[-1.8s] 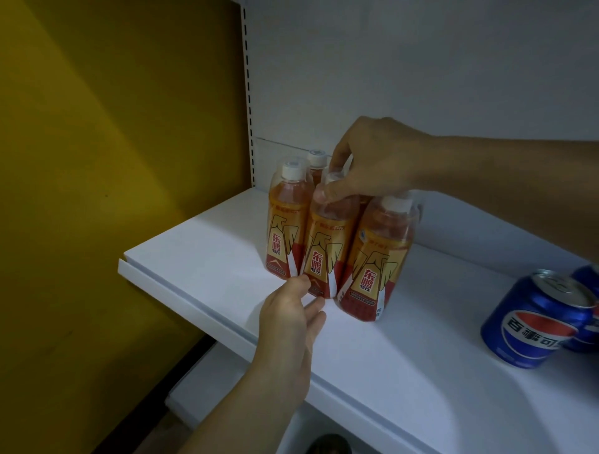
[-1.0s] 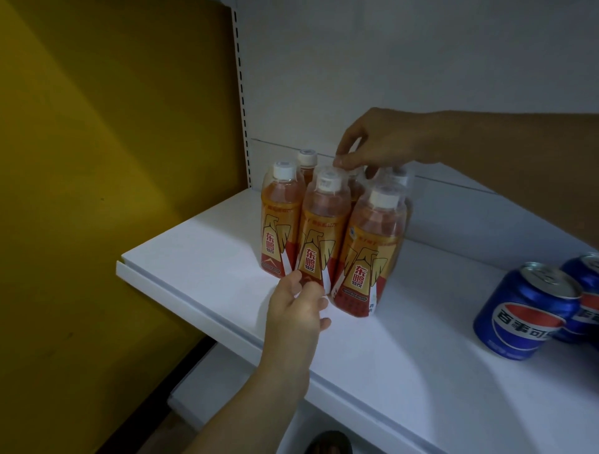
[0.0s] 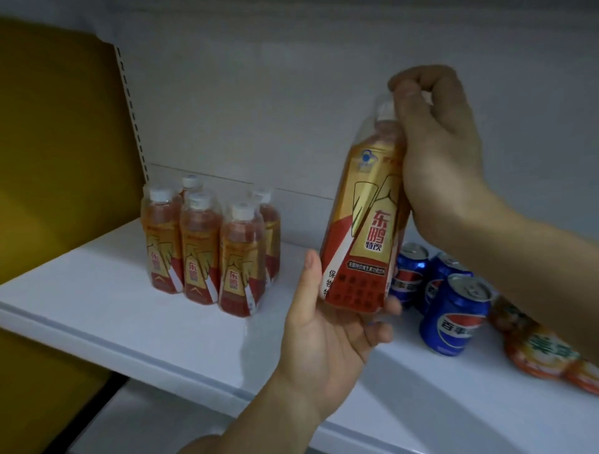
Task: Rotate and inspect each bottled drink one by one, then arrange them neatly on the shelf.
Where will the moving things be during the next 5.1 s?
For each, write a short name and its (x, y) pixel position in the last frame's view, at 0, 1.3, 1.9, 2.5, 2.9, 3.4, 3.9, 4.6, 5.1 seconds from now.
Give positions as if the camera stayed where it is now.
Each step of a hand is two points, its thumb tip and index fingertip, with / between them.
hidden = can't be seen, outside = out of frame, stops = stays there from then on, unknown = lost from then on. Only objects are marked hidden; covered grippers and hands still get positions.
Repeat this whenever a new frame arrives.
gold and red energy drink bottle: (368, 213) (495, 248) (506, 254) (498, 242) (482, 250) (500, 249) (474, 251) (467, 245) (452, 248)
left hand: (320, 244)/(381, 248) (422, 274)/(416, 241) (408, 261)/(435, 263) (431, 281)/(419, 257) (402, 266)/(423, 260) (446, 293)/(440, 260) (412, 277)/(414, 260) (398, 270)/(415, 257) (378, 264)/(424, 267)
right hand: (406, 89)/(398, 91) (487, 204)/(439, 208) (538, 199)/(438, 206) (507, 199)/(433, 210) (490, 198)/(425, 207) (486, 203)/(463, 185) (463, 210)/(454, 184) (449, 234)/(452, 183) (429, 267)/(450, 187)

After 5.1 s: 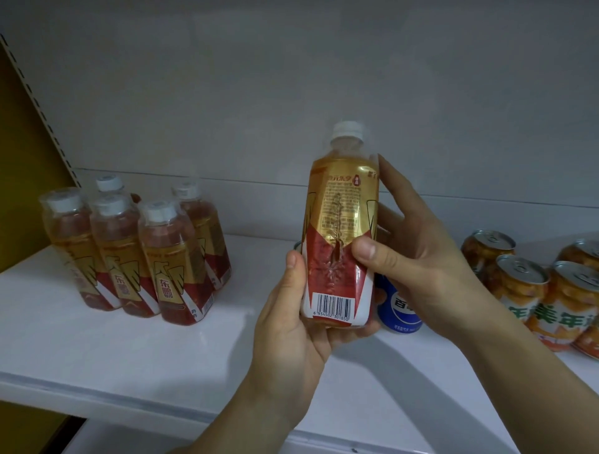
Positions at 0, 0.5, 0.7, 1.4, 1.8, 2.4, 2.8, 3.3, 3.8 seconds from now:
gold and red energy drink bottle: (340, 231) (327, 227) (301, 211) (340, 255) outside outside outside outside outside
left hand: (297, 254)/(354, 249) (286, 251)/(339, 238) (298, 251)/(317, 228) (303, 254)/(226, 185) (544, 220)/(447, 132) outside outside outside (521, 208)/(507, 154)
right hand: (349, 251)/(374, 156) (361, 257)/(371, 166) (312, 336)/(340, 201) (384, 321)/(421, 219) outside outside outside outside (566, 230)/(595, 169)

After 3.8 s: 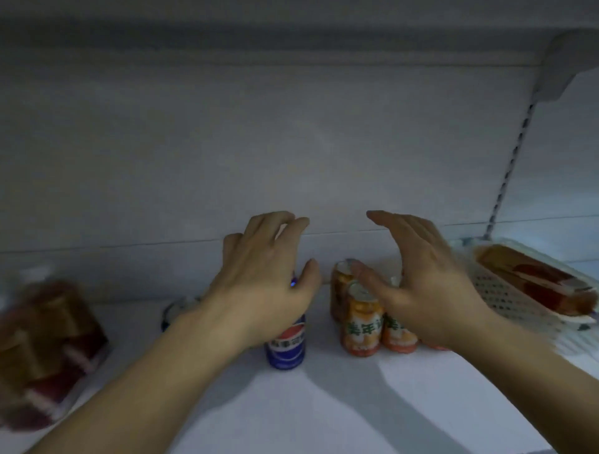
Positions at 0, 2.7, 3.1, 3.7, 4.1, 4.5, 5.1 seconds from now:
gold and red energy drink bottle: hidden (130, 255) (207, 263) (235, 280) (214, 284) (205, 288) (195, 291)
left hand: (317, 251)/(310, 207) (206, 307)/(127, 259) (240, 327)/(181, 273) (242, 341)/(240, 294) (219, 330)/(220, 290) (176, 326)/(227, 303) (189, 318)/(208, 285)
right hand: (353, 262)/(369, 211) (132, 147)/(132, 141) unknown

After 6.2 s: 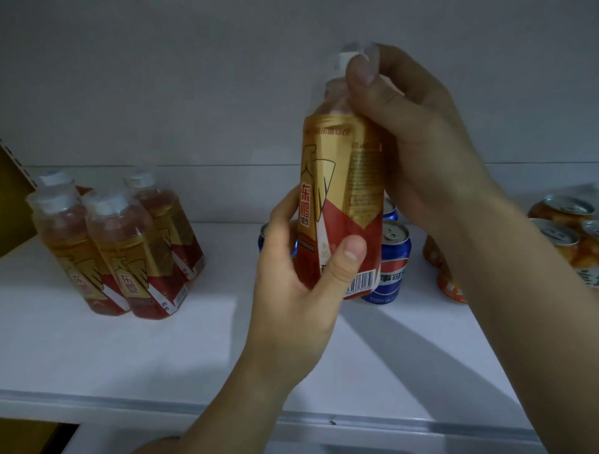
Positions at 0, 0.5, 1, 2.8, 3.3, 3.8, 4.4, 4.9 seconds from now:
gold and red energy drink bottle: (343, 187) (341, 189) (341, 193) (166, 220) (152, 152) (9, 157) outside (23, 250)
left hand: (354, 237)/(326, 182) (327, 232)/(324, 186) (310, 234)/(324, 195) unknown
right hand: (350, 78)/(343, 69) (352, 87)/(338, 65) (353, 96)/(325, 80) (156, 299)/(106, 137) (209, 27)/(206, 43) (66, 36)/(75, 58) outside outside

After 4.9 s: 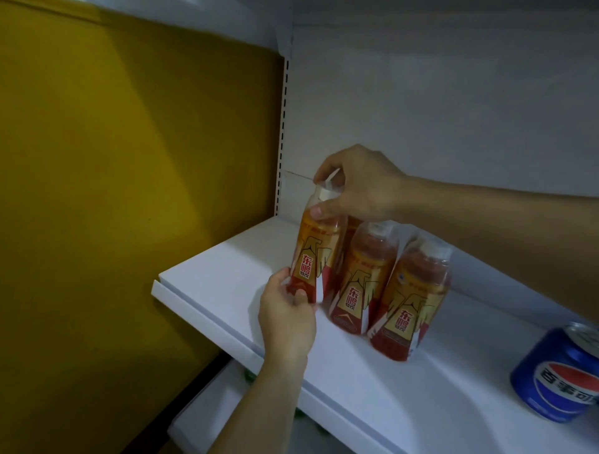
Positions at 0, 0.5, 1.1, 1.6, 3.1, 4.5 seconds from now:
gold and red energy drink bottle: (317, 248) (322, 257) (322, 259) (322, 258) (373, 266) (373, 266)
gold and red energy drink bottle: (351, 232) hidden hidden (357, 215) outside outside
left hand: (300, 289)/(293, 266) (309, 288)/(303, 268) (315, 293)/(306, 264) (313, 295)/(307, 266) outside outside
right hand: (308, 212)/(313, 179) (313, 225)/(320, 192) (314, 220)/(324, 196) (349, 214)/(344, 201) outside outside

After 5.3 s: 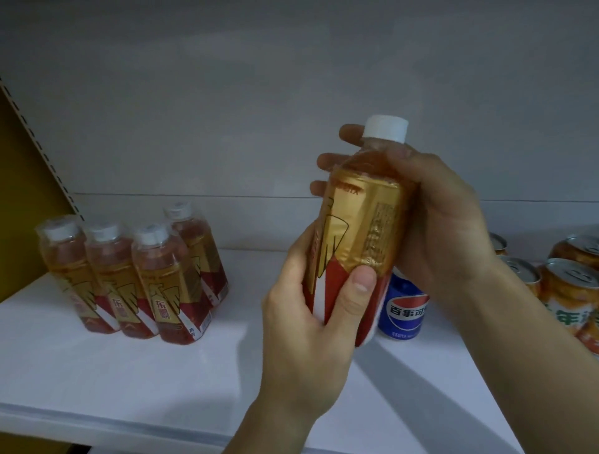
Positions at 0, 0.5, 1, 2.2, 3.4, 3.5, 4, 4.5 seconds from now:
gold and red energy drink bottle: (358, 239) (347, 258) (344, 247) (348, 253) (321, 247) (326, 247) (357, 247) (507, 221)
left hand: (372, 264)/(341, 222) (310, 239)/(360, 245) (302, 246)/(336, 243) (327, 255)/(365, 255) (277, 244)/(285, 225) (284, 239)/(277, 220) (305, 237)/(267, 203) (425, 220)/(372, 162)
right hand: (381, 156)/(340, 141) (359, 168)/(326, 166) (363, 159)/(336, 166) (342, 168)/(335, 140) (393, 256)/(379, 226) (403, 252)/(389, 227) (405, 299)/(432, 218) outside

